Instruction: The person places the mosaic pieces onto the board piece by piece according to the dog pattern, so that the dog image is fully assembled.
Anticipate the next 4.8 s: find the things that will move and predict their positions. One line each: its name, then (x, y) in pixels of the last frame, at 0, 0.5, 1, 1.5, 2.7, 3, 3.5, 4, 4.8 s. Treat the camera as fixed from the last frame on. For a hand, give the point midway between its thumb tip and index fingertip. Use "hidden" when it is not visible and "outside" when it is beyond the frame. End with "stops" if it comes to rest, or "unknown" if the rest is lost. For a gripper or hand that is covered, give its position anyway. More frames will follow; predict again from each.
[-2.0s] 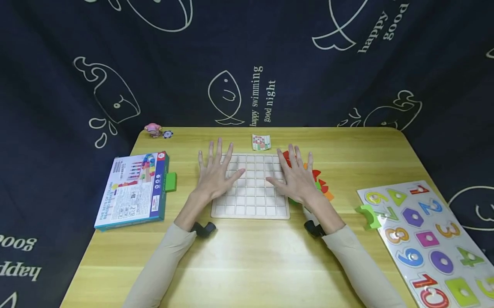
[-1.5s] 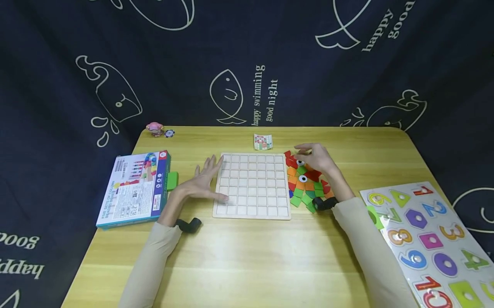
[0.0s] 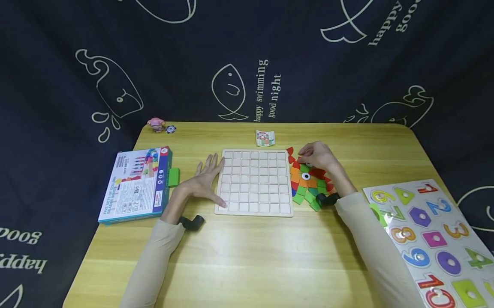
red quarter-circle tile: hidden (299, 160) (296, 156) (271, 161) (253, 154) stops
right hand: (303, 158) (303, 160) (300, 156) (274, 157) (258, 152) (256, 153) (260, 150) (259, 154) (302, 170)

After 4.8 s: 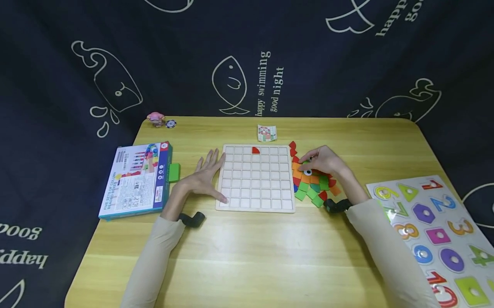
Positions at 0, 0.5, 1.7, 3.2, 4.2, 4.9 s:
orange square tile: (296, 167) (296, 162) (265, 151) (247, 150) stops
right hand: (304, 166) (304, 164) (272, 153) (274, 138) (297, 139) (303, 140)

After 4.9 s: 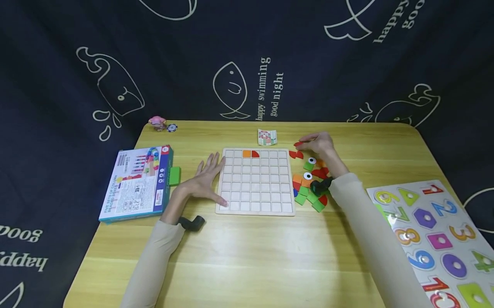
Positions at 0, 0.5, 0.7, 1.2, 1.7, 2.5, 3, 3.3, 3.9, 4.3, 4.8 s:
red quarter-circle tile: (298, 144) (298, 142) (283, 140) (238, 151) stops
red quarter-circle tile: (299, 155) (299, 155) (299, 155) (299, 155) (299, 155) (299, 155) (298, 155) (299, 154) (300, 154) (298, 148) (236, 158)
right hand: (303, 144) (302, 144) (286, 143) (241, 153) (242, 154) (302, 152) (302, 155) (302, 155) (305, 155) (300, 150) (240, 160)

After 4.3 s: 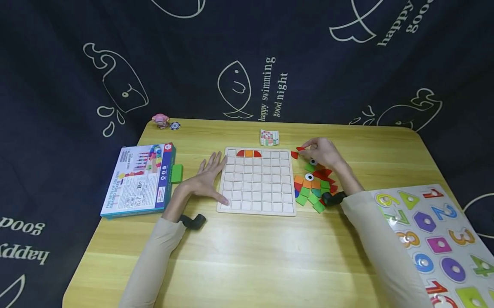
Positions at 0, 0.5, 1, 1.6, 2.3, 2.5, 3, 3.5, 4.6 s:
red quarter-circle tile: (300, 149) (238, 157) (232, 159) stops
round white eye tile: (313, 162) (313, 162) (313, 162) (313, 162) (313, 162) (313, 162) (309, 159) (304, 157) (253, 155)
right hand: (303, 151) (242, 159) (235, 160) (236, 160) (317, 157) (321, 161) (314, 158) (310, 158) (258, 157)

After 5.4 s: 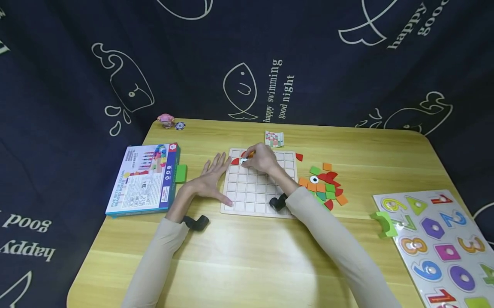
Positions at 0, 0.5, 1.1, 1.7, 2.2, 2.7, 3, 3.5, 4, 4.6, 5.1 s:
red triangle tile: (337, 184) (337, 184) (337, 184) (338, 185) (336, 180) (338, 177) (338, 174) (264, 167) (254, 162) stops
right hand: (246, 162) (250, 160) (328, 167) (343, 184) (342, 178) (341, 177) (341, 174) (269, 166) (257, 164) (267, 162) (320, 179)

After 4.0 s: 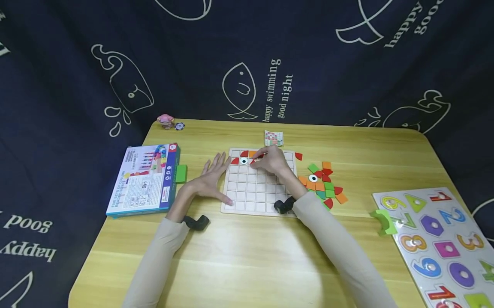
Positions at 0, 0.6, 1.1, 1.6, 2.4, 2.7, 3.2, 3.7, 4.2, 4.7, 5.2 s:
round white eye tile: (313, 178) (313, 178) (313, 178) (311, 178) (303, 169) (266, 165) (261, 162) stops
right hand: (256, 163) (266, 161) (319, 178) (314, 178) (305, 171) (271, 166) (265, 163) (263, 164) (264, 163) (292, 159) (309, 160)

